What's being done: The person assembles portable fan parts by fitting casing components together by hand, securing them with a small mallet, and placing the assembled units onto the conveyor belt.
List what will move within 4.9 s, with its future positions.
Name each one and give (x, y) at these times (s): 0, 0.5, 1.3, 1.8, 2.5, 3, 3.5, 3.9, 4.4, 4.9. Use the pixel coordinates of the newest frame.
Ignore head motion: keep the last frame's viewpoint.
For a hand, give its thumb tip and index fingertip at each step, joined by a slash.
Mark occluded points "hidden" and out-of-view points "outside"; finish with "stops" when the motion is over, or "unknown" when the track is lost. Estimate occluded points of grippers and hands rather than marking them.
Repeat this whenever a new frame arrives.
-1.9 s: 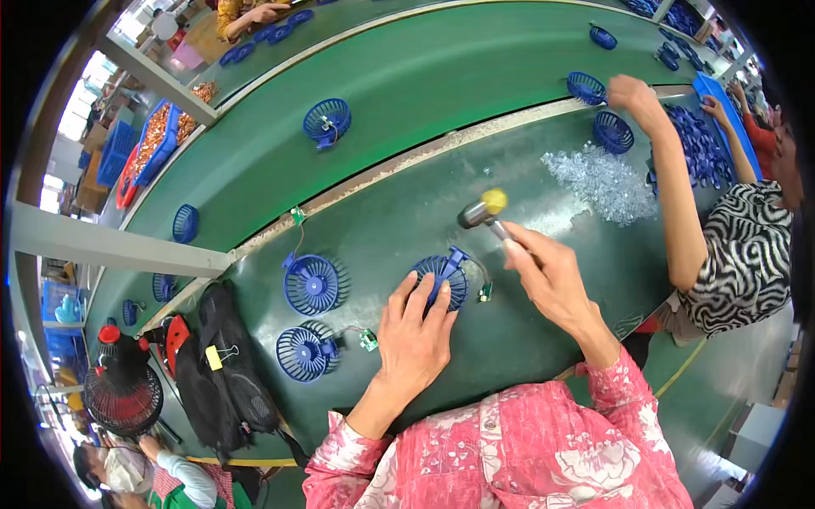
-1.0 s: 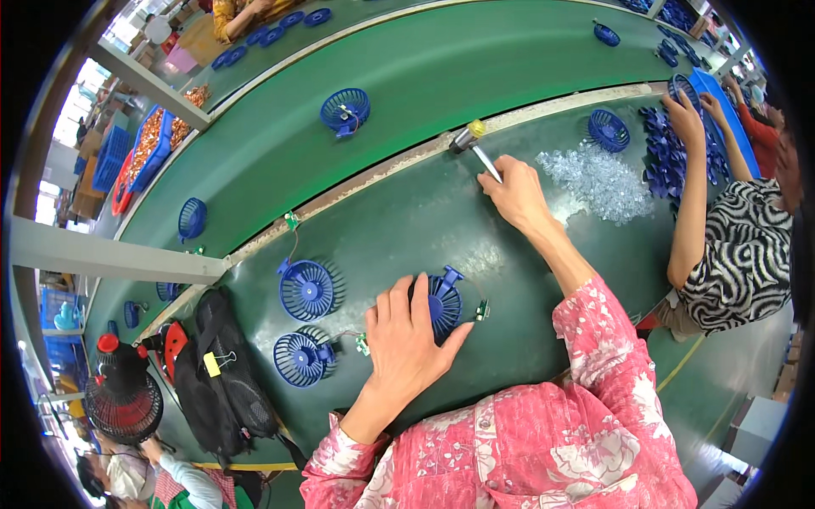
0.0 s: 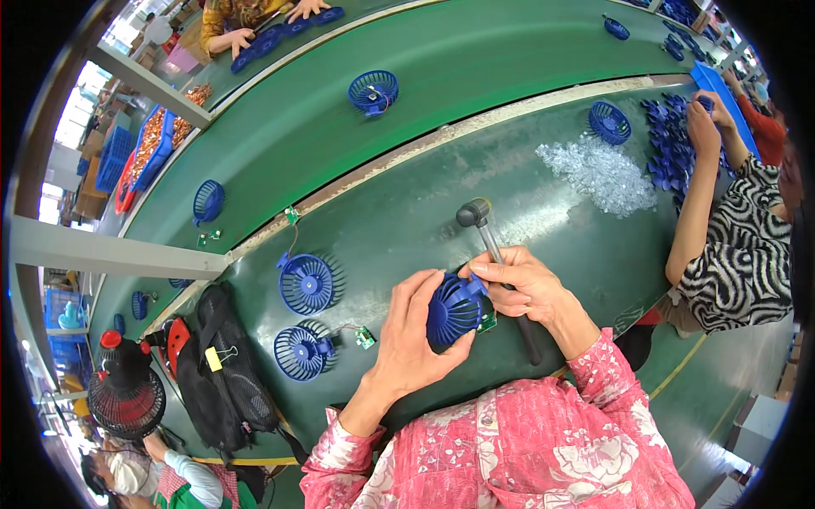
small mallet with yellow and black head: (490, 244) (497, 233) (466, 277) (491, 245) (486, 197) (467, 206) (461, 261) (457, 281) (468, 275) (460, 290)
blue fan casing with wired circuit board: (453, 309) (455, 298) (604, 106) stops
blue fan casing with wired circuit board: (307, 282) (307, 282) (339, 264) (444, 264) (451, 241) (443, 256) (403, 243) (397, 247) (410, 250) (423, 250)
left hand: (464, 332)/(441, 274) (453, 306)/(421, 266) (353, 282)/(345, 286) (390, 286)/(390, 260) (438, 305)/(435, 285) (437, 286)/(463, 284) (407, 267)/(436, 264) (413, 274)/(432, 257) (418, 279)/(436, 268) (426, 282)/(435, 276)
right hand: (477, 265)/(465, 276) (478, 262)/(473, 261) (445, 303)/(443, 286) (471, 278)/(474, 257) (477, 214)/(467, 214) (461, 224)/(453, 225) (449, 288)/(449, 282) (454, 303)/(453, 300) (474, 305)/(484, 294) (467, 310)/(462, 289)

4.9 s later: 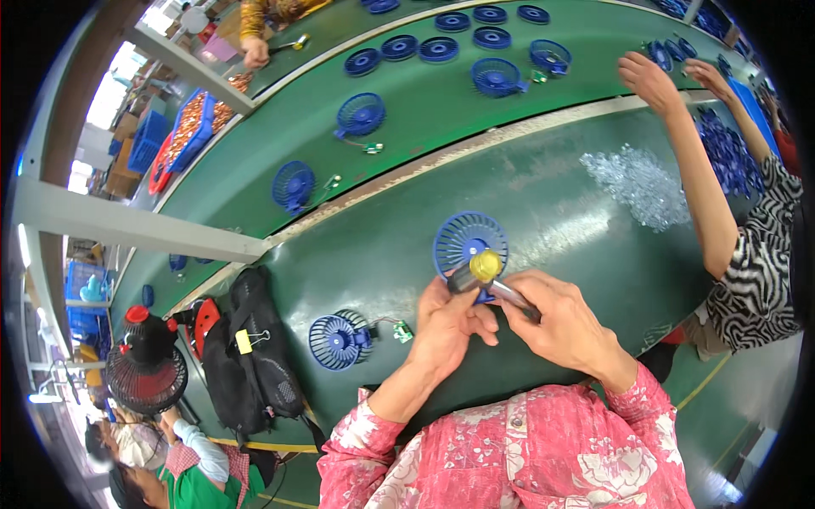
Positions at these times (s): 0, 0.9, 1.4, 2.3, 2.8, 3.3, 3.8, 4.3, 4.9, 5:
small mallet with yellow and black head: (504, 290) (531, 213) (518, 227) (609, 191) (601, 185) (554, 239) (541, 251) (542, 254) (538, 275) (537, 276)
blue fan casing with wired circuit board: (470, 248) (478, 276) (474, 273) (521, 300) (488, 292) (508, 296) (515, 301) (529, 305) (522, 302) (521, 301)
blue fan casing with wired circuit board: (293, 185) (308, 174) (382, 295) stops
left hand: (471, 281)/(479, 275) (331, 201)/(327, 191) (479, 316)/(484, 277) (513, 337)/(489, 274) (493, 322)/(471, 271) (496, 327)/(475, 271) (505, 336)/(487, 276) (504, 344)/(495, 276) (501, 345)/(497, 339) (499, 345)/(501, 339)
right hand: (509, 310)/(506, 289) (510, 236)/(516, 245) (515, 249)/(533, 254) (601, 201)/(605, 199) (598, 198)/(605, 199) (541, 261)/(531, 267) (529, 271)/(517, 282) (525, 283)/(521, 292) (515, 310)/(519, 314) (513, 312)/(517, 317)

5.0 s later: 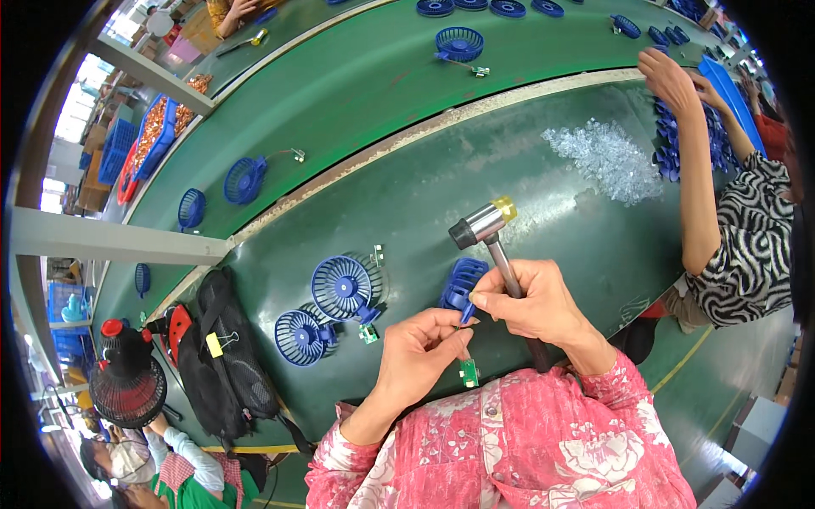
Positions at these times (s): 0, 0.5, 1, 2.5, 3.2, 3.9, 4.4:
small mallet with yellow and black head: (499, 257) (496, 256) (505, 263) (541, 249) (509, 211) (524, 197) (496, 252)
blue fan casing with wired circuit board: (465, 285) (463, 284) (464, 276) (434, 59) stops
blue fan casing with wired circuit board: (243, 181) (243, 181) (243, 181) (302, 138) (458, 257) (485, 218) (458, 203)
left hand: (465, 331)/(468, 325) (463, 313)/(451, 291) (465, 304)/(460, 287) (314, 164)/(307, 152) (412, 297)/(417, 251) (470, 257)/(485, 256) (452, 248)/(466, 251)
right hand: (476, 296)/(482, 301) (474, 296)/(478, 299) (480, 287)/(470, 287) (516, 261)/(502, 258) (489, 248)/(476, 245) (495, 218)/(487, 212) (476, 277)/(475, 255)

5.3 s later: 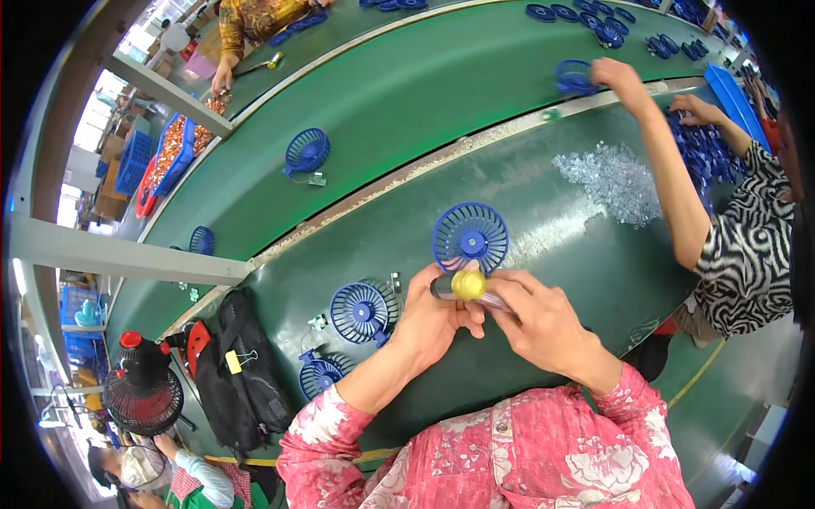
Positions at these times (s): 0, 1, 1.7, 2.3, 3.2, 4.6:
small mallet with yellow and black head: (489, 298) (514, 233) (540, 253) (585, 190) (522, 251) (514, 262)
blue fan casing with wired circuit board: (360, 312) (335, 294) (295, 276) stops
blue fan casing with wired circuit board: (470, 241) (465, 296) (452, 289) (455, 295) (463, 322) (470, 325)
left hand: (468, 268)/(475, 272) (366, 338)/(354, 306) (473, 326)/(478, 300) (467, 331)/(471, 306) (475, 343)/(452, 290) (482, 347)/(464, 290)
right hand: (497, 309)/(489, 285) (493, 258)/(500, 270) (541, 275)/(539, 249) (579, 202)/(585, 199) (511, 274)/(501, 281) (502, 281)/(489, 296)

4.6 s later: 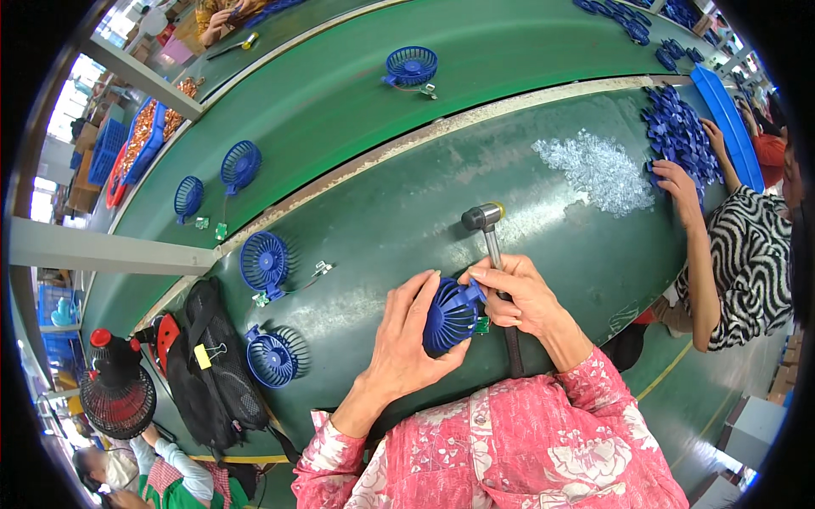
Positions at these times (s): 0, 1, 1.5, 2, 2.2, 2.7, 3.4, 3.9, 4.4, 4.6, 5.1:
small mallet with yellow and black head: (493, 248) (524, 224) (534, 236) (480, 223) (447, 240) (451, 230) (462, 287) (472, 278) (458, 319) (451, 322) (489, 223)
blue fan casing with wired circuit board: (450, 316) (407, 237) (346, 114) stops
blue fan casing with wired circuit board: (239, 165) (239, 165) (268, 138) (389, 250) (418, 278) (422, 279) (398, 262) (397, 264) (417, 264) (421, 270) (419, 285)
left hand: (459, 337)/(440, 277) (429, 249)/(408, 215) (283, 184)/(275, 180) (420, 326)/(419, 302) (440, 353)/(445, 341) (425, 301)/(430, 292) (421, 287)/(439, 282) (424, 291)/(430, 274) (431, 291)/(437, 290) (431, 290)/(441, 298) (457, 321)/(454, 295)
right hand: (479, 268)/(465, 284) (499, 241)/(499, 231) (506, 248)/(501, 245) (465, 240)/(471, 244) (444, 261)/(453, 255) (461, 256)/(474, 255) (450, 319)/(453, 299) (480, 309)/(481, 293) (467, 325)/(456, 301) (465, 323)/(449, 301) (471, 250)/(480, 263)

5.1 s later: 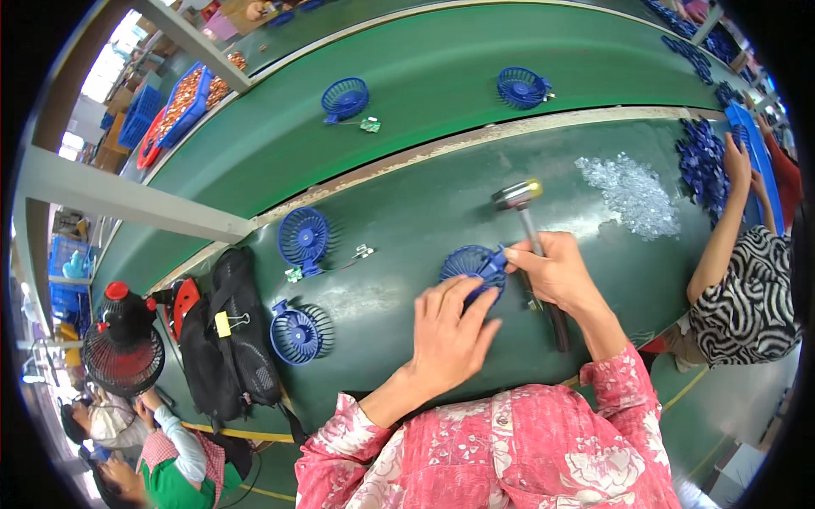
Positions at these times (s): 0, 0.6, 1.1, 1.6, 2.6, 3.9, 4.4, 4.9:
small mallet with yellow and black head: (530, 229) (523, 264) (596, 182) (593, 172) (553, 235) (533, 254) (540, 218) (552, 228)
blue fan casing with wired circuit board: (472, 274) (470, 274) (469, 297) (469, 297) (475, 307) (478, 299) (490, 261) (398, 129)
left hand: (488, 320)/(491, 293) (480, 311)/(489, 286) (473, 325)/(476, 304) (470, 316)/(473, 295) (484, 328)/(470, 271) (491, 323)/(461, 255) (474, 277)/(468, 242) (350, 272)/(344, 247)
right hand: (510, 252)/(516, 266) (541, 277)/(539, 260) (592, 193)/(594, 189) (590, 183)/(592, 182) (538, 253)/(524, 260) (506, 276)/(504, 268) (509, 245)/(507, 238) (522, 243)/(520, 234)

